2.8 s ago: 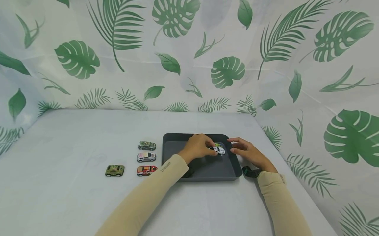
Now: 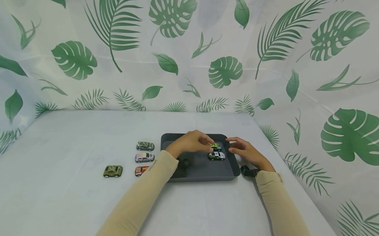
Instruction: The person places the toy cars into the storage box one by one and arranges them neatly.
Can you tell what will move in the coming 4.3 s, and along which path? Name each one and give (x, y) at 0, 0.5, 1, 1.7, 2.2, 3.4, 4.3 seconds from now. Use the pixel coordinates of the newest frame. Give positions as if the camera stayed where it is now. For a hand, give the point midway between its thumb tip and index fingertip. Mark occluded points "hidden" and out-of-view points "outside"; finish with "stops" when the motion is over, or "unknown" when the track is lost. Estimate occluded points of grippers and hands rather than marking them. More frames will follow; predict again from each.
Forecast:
left hand: (219, 147) (218, 145) (213, 145) (205, 146) (200, 149) (188, 154) (175, 156)

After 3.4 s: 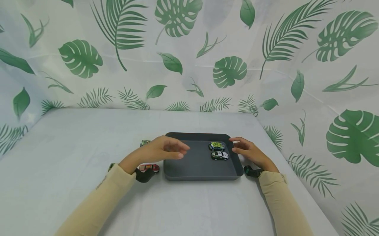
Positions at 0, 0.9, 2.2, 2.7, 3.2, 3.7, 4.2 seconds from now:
left hand: (192, 154) (179, 155) (157, 156) (148, 157) (138, 160) (129, 167) (125, 170)

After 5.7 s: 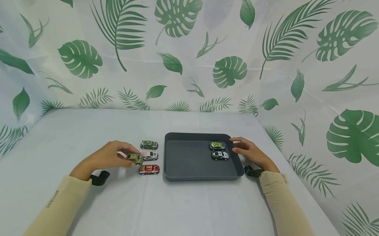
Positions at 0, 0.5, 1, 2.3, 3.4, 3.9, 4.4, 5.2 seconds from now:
olive green toy car: (134, 159) (140, 156) (149, 156) (169, 154) (186, 157) (194, 159) (201, 162) (211, 163)
left hand: (146, 160) (151, 156) (159, 155) (178, 155) (195, 159) (203, 161) (211, 163) (221, 163)

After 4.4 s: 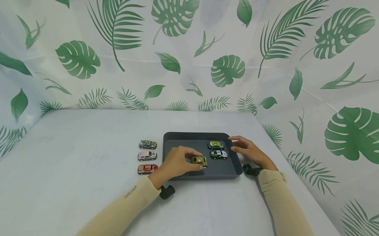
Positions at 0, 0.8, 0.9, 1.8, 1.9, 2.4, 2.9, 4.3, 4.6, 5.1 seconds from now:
olive green toy car: (199, 161) (209, 162) (210, 162) (219, 164) (219, 163) (221, 164) (220, 167) stops
left hand: (209, 162) (220, 163) (221, 162) (228, 164) (229, 164) (231, 164) (230, 167) (223, 162) (222, 161) (215, 156)

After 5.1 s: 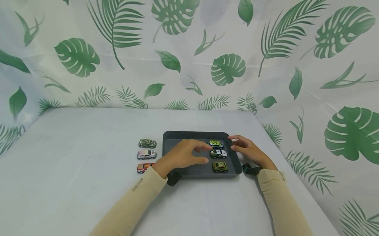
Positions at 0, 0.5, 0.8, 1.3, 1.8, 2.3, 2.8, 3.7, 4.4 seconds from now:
left hand: (215, 155) (206, 151) (200, 145) (188, 134) (174, 126) (163, 125) (157, 128) (153, 140) (153, 142)

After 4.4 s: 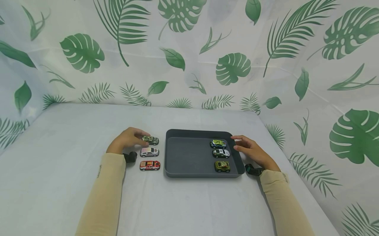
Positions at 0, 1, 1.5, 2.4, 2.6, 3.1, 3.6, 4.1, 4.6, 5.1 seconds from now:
green and white camouflage toy car: (150, 140) (149, 134) (150, 130) (161, 125) (163, 126) (168, 127) (173, 128) (177, 130) (180, 130) (186, 130)
left hand: (156, 140) (155, 134) (156, 131) (166, 126) (168, 127) (174, 128) (179, 129) (182, 130) (186, 130) (191, 131)

